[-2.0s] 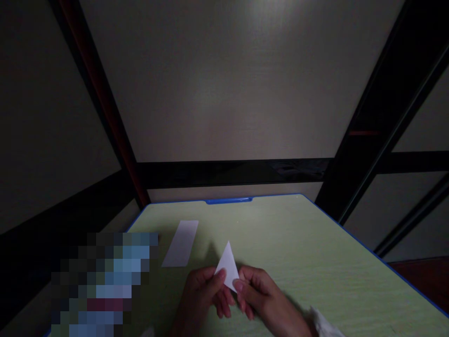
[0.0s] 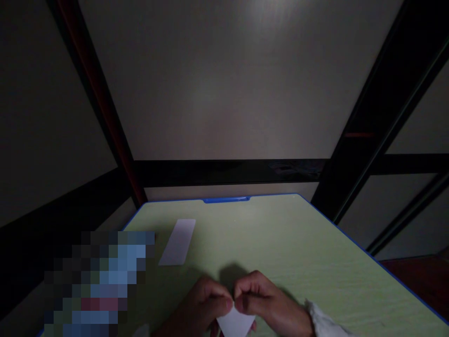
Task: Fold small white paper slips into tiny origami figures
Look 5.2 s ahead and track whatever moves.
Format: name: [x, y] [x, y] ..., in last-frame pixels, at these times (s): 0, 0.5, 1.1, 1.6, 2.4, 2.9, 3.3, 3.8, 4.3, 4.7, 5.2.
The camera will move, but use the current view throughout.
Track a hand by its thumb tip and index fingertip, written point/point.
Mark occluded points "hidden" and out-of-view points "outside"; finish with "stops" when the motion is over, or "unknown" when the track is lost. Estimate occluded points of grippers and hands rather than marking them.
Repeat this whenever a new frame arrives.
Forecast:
small white folded origami paper: [236, 324] [260, 283] [233, 309] [209, 271] [235, 297] [224, 298] [223, 292] [230, 291] [231, 300] stops
left hand: [229, 300]/[225, 307] [212, 267]/[205, 296] [229, 270]/[216, 299] [197, 253]/[194, 273] [224, 274]/[222, 279] [223, 272]/[218, 280] [227, 279]/[223, 291] [231, 286]/[232, 296] [232, 285]/[230, 295] [229, 286]/[225, 300] [229, 285]/[227, 302]
right hand: [236, 304]/[243, 317] [257, 272]/[262, 279] [228, 286]/[236, 311] [242, 277]/[244, 298] [230, 281]/[238, 295] [229, 293]/[222, 296] [228, 296]/[229, 306] [230, 280]/[243, 293] [233, 289]/[245, 301] [231, 291]/[241, 303] [234, 290]/[242, 303]

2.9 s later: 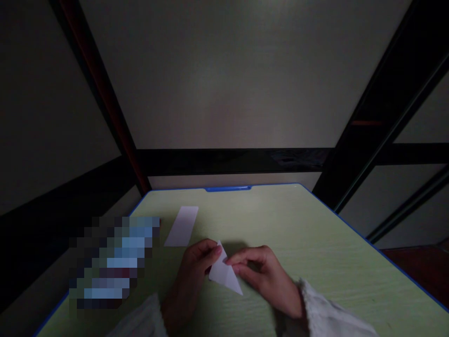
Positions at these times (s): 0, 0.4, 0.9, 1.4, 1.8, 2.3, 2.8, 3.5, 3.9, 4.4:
small white folded origami paper: [224, 271] [224, 267] [230, 266] [232, 274] [229, 276] [231, 275] [232, 272] [232, 261] [237, 265] [232, 252]
left hand: [224, 250]/[219, 257] [228, 256]/[224, 266] [232, 262]/[232, 271] [233, 261]/[231, 270] [230, 262]/[226, 274] [230, 261]/[228, 276] [229, 260]/[230, 273] [228, 257]/[225, 271] [235, 264]/[229, 282] [226, 256]/[222, 270]
right hand: [230, 267]/[223, 270] [229, 269]/[229, 278] [231, 256]/[243, 268] [233, 264]/[245, 274] [231, 266]/[240, 276] [234, 266]/[241, 276] [233, 261]/[240, 269] [233, 251]/[234, 271] [235, 251]/[248, 275] [234, 247]/[247, 266]

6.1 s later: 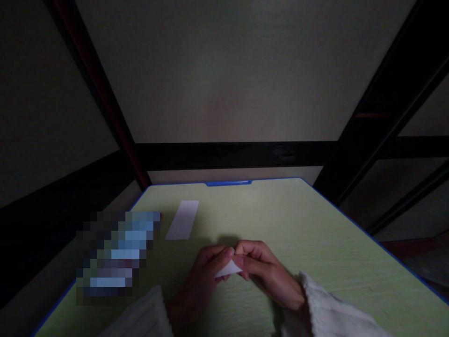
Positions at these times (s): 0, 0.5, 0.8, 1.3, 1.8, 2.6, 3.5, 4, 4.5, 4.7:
small white folded origami paper: [229, 269] [233, 258] [235, 261] [230, 257] [227, 250] [230, 250] [235, 253] [233, 247] [232, 249] [228, 249]
left hand: [232, 249]/[232, 256] [233, 244]/[236, 268] [234, 251]/[238, 248] [230, 250]/[227, 259] [229, 243]/[222, 251] [230, 245]/[226, 245] [228, 246]/[229, 258] [230, 246]/[228, 255] [218, 235]/[217, 243] [215, 231]/[216, 242]
right hand: [233, 258]/[243, 273] [239, 244]/[247, 265] [240, 242]/[248, 265] [238, 243]/[242, 262] [233, 247]/[238, 262] [238, 245]/[237, 263] [237, 245]/[243, 254] [233, 250]/[242, 250] [239, 246]/[243, 244] [236, 248]/[247, 248]

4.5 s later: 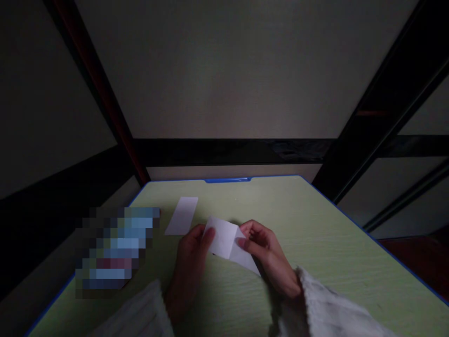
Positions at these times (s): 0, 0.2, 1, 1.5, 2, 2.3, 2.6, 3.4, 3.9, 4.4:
small white folded origami paper: [230, 243] [227, 243] [229, 244] [239, 255] [232, 267] [229, 265] [246, 269] stops
left hand: [217, 230]/[216, 238] [214, 227]/[214, 237] [218, 226]/[212, 225] [238, 259]/[238, 264] [233, 248]/[234, 250] [227, 244]/[230, 235] [226, 249]/[235, 252] [234, 247]/[232, 260] [231, 246]/[232, 258] [231, 243]/[228, 261]
right hand: [238, 241]/[242, 239] [235, 243]/[245, 243] [231, 246]/[243, 251] [240, 232]/[241, 241] [235, 240]/[240, 248] [238, 238]/[240, 241] [240, 243]/[241, 238] [235, 242]/[239, 231] [235, 239]/[238, 246] [234, 237]/[235, 243]

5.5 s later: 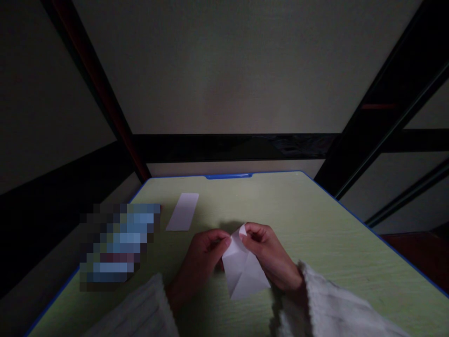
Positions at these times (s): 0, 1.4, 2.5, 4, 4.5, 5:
small white folded origami paper: [243, 265] [237, 252] [230, 262] [240, 271] [232, 272] [232, 278]
left hand: [232, 239]/[233, 246] [225, 242]/[227, 242] [228, 233]/[226, 247] [235, 243]/[225, 261] [233, 239]/[224, 254] [232, 243]/[223, 259]
right hand: [236, 237]/[237, 242] [244, 241]/[237, 241] [244, 225]/[248, 240] [245, 242]/[241, 247] [239, 247]/[245, 253] [234, 247]/[240, 246]

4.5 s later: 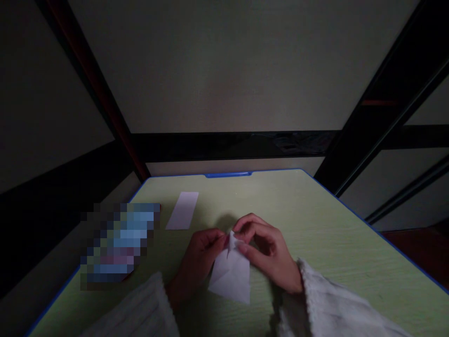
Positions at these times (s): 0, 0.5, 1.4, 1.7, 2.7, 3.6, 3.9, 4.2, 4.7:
small white folded origami paper: [232, 270] [232, 276] [234, 274] [237, 265] [236, 268] [237, 220] [238, 229] [236, 236] [233, 243]
left hand: [232, 237]/[223, 252] [231, 241]/[223, 257] [233, 241]/[228, 256] [232, 239]/[226, 251] [230, 235]/[225, 255] [231, 239]/[228, 251] [229, 234]/[223, 244] [227, 235]/[225, 236] [223, 235]/[226, 234]
right hand: [239, 245]/[244, 251] [234, 245]/[239, 244] [235, 238]/[239, 247] [233, 234]/[237, 241] [232, 236]/[245, 250] [235, 238]/[239, 219] [231, 242]/[235, 246] [238, 231]/[238, 232] [241, 236]/[237, 235]

